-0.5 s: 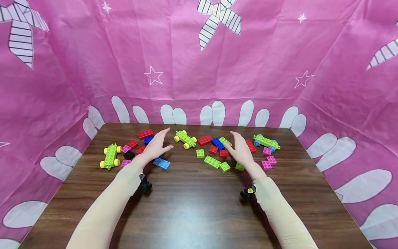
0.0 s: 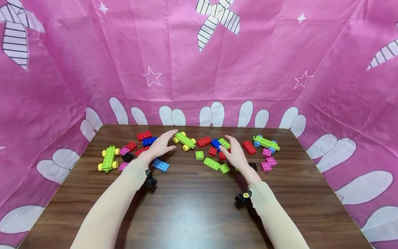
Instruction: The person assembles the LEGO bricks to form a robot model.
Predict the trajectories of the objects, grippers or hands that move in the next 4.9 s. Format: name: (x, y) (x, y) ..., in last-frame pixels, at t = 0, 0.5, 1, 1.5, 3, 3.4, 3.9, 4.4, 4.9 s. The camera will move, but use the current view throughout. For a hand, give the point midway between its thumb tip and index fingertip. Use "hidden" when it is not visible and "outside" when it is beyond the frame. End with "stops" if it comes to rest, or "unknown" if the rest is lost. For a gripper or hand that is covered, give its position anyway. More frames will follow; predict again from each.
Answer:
green car base with yellow wheels: (185, 140) (185, 140) (185, 140) (186, 141) (182, 139) (185, 141) (190, 150) (195, 161) (197, 169)
left hand: (180, 139) (183, 139) (186, 140) (188, 141) (185, 140) (188, 143) (193, 153) (198, 165) (201, 173)
right hand: (227, 142) (222, 146) (218, 148) (215, 150) (210, 151) (208, 152) (206, 155) (207, 161) (206, 167)

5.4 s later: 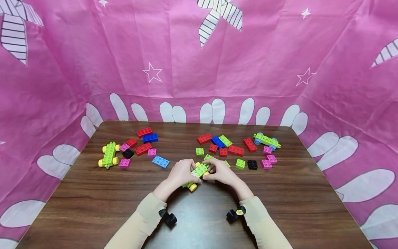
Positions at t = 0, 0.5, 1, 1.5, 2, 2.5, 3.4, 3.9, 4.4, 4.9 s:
right hand: (206, 171) (206, 173) (206, 173) (209, 170) (212, 174) (211, 176) (208, 176) (208, 175) (208, 175) (216, 170)

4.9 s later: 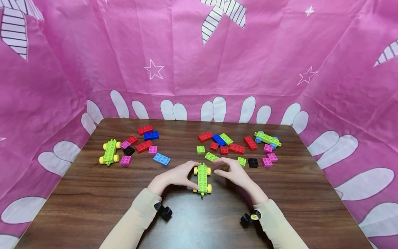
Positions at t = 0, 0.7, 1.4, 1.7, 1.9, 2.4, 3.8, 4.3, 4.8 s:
pink square brick: (267, 162) (267, 162) (267, 162) (267, 162) (267, 162) (267, 161) (264, 163) (263, 157) (252, 152)
right hand: (218, 168) (247, 161) (265, 159) (269, 160) (269, 161) (269, 162) (268, 164) (266, 157) (256, 153)

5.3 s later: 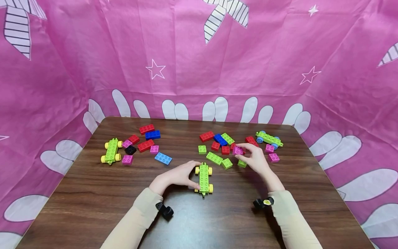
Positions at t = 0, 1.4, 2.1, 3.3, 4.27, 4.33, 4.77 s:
pink square brick: (238, 151) (208, 166) (205, 170) stops
right hand: (241, 151) (208, 168) (206, 172) stops

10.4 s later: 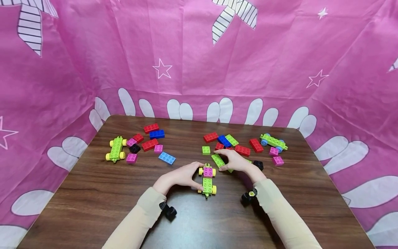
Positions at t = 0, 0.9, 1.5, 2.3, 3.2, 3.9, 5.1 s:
long lime green brick: (218, 161) (218, 161) (219, 160) (215, 163) (210, 170) stops
right hand: (220, 162) (220, 162) (221, 160) (216, 165) (210, 173) stops

